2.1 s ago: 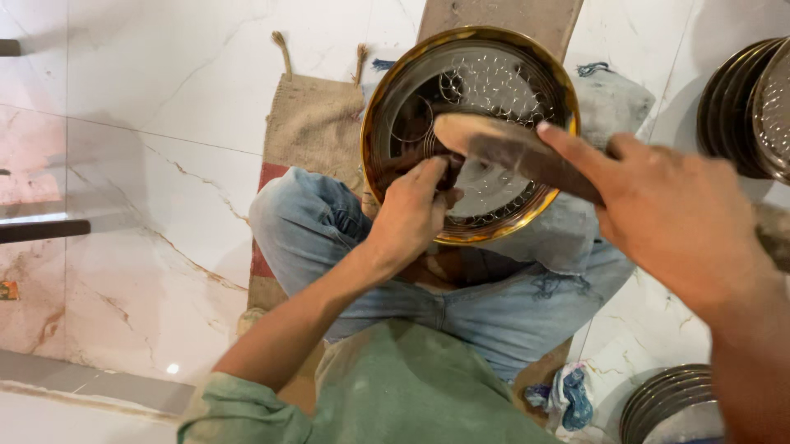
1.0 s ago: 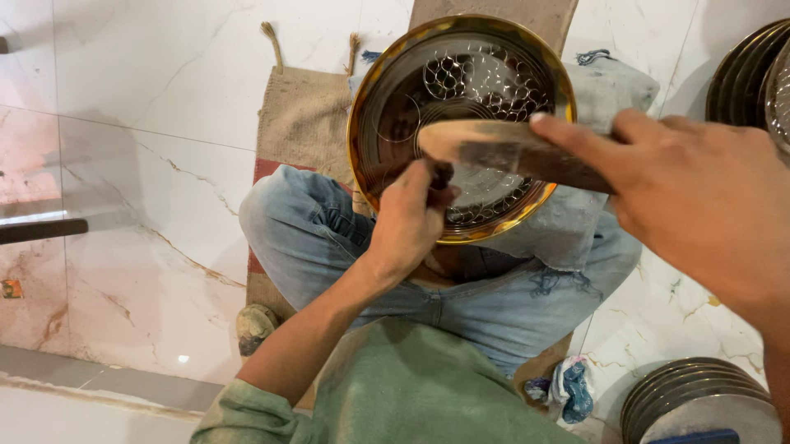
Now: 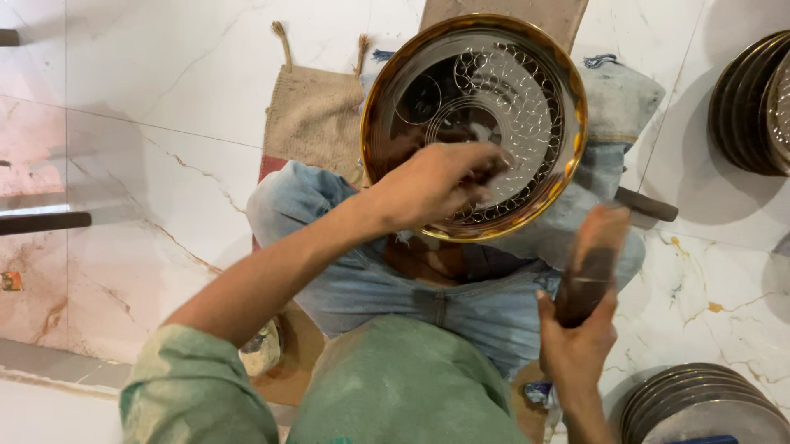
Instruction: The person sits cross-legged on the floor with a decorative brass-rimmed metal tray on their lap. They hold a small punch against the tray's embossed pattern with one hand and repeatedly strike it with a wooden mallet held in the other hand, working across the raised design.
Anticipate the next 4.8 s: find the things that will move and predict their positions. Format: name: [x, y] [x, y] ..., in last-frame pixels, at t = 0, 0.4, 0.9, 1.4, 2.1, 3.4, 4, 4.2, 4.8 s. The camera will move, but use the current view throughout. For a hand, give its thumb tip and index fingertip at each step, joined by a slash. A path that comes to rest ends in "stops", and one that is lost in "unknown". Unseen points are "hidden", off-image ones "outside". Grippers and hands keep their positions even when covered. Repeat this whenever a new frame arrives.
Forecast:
wooden mallet: [585, 284] [615, 200] [567, 153] [600, 184] [592, 160] [617, 166] [541, 152] [527, 128] [580, 166]
small metal punch: [485, 173] [470, 171] [431, 177] [451, 175] [442, 177] [390, 176] [389, 182] [395, 182] [443, 166]
left hand: [483, 203]/[507, 165] [462, 195]/[476, 156] [449, 191]/[434, 163] [462, 194]/[464, 162] [462, 194]/[448, 168] [415, 181]/[392, 166] [421, 189]/[398, 172] [423, 188]/[397, 176] [450, 188]/[448, 161]
right hand: [542, 295]/[609, 267] [581, 234]/[640, 166] [571, 186]/[542, 91] [623, 212]/[571, 139] [596, 194]/[558, 103] [552, 203]/[593, 159] [563, 161]/[490, 90] [544, 160]/[496, 69] [588, 202]/[557, 112]

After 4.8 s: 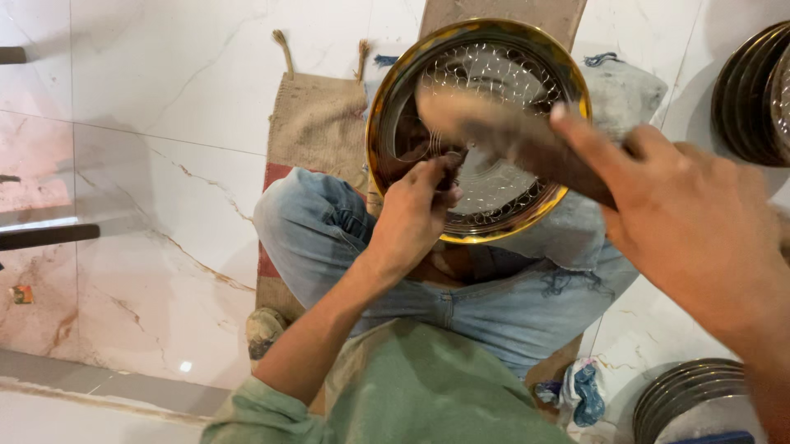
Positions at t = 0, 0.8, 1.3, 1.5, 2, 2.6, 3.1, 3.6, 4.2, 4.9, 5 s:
wooden mallet: [586, 166] [606, 236] [620, 144] [697, 167] [626, 151] [728, 203] [594, 302] [582, 328] [578, 313] [624, 219] [663, 163]
small metal punch: [448, 169] [427, 134] [451, 171] [470, 177] [473, 177] [522, 183] [542, 231] [542, 229] [540, 235] [463, 172] [458, 172]
brass-rimmed patterned metal tray: [478, 131] [475, 131] [484, 130] [484, 130] [481, 131] [485, 132] stops
left hand: [455, 190]/[452, 164] [450, 154]/[445, 131] [481, 187]/[466, 166] [496, 191]/[475, 161] [494, 192]/[478, 163] [519, 208]/[530, 170] [521, 243]/[562, 225] [513, 244]/[548, 234] [514, 244]/[550, 237] [485, 188]/[468, 161] [482, 186]/[464, 164]
right hand: [596, 202]/[562, 113] [556, 252]/[630, 205] [583, 175]/[660, 119] [595, 183]/[726, 142] [619, 183]/[597, 89] [640, 235]/[721, 186] [576, 303]/[638, 278] [541, 329]/[619, 317] [551, 322]/[624, 299] [620, 241]/[632, 178] [616, 204]/[672, 133]

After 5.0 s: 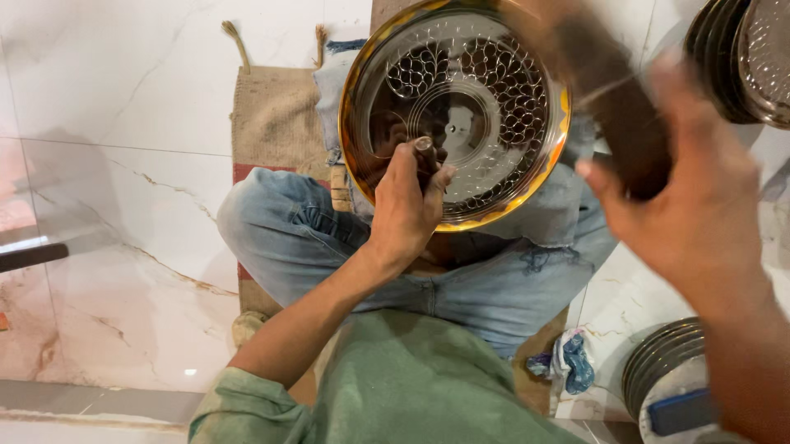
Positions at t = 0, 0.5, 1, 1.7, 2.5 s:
wooden mallet: [630, 130] [614, 140] [613, 248] [566, 262] [602, 162]
small metal punch: [425, 157] [454, 150] [505, 194] [508, 196] [420, 152]
left hand: [450, 169]/[430, 148] [462, 173]/[465, 145] [487, 211]/[522, 185] [484, 209]/[529, 189] [446, 160]/[425, 141]
right hand: [585, 177]/[636, 96] [610, 185]/[617, 90] [560, 260]/[619, 222] [547, 273]/[609, 244] [614, 184]/[583, 110]

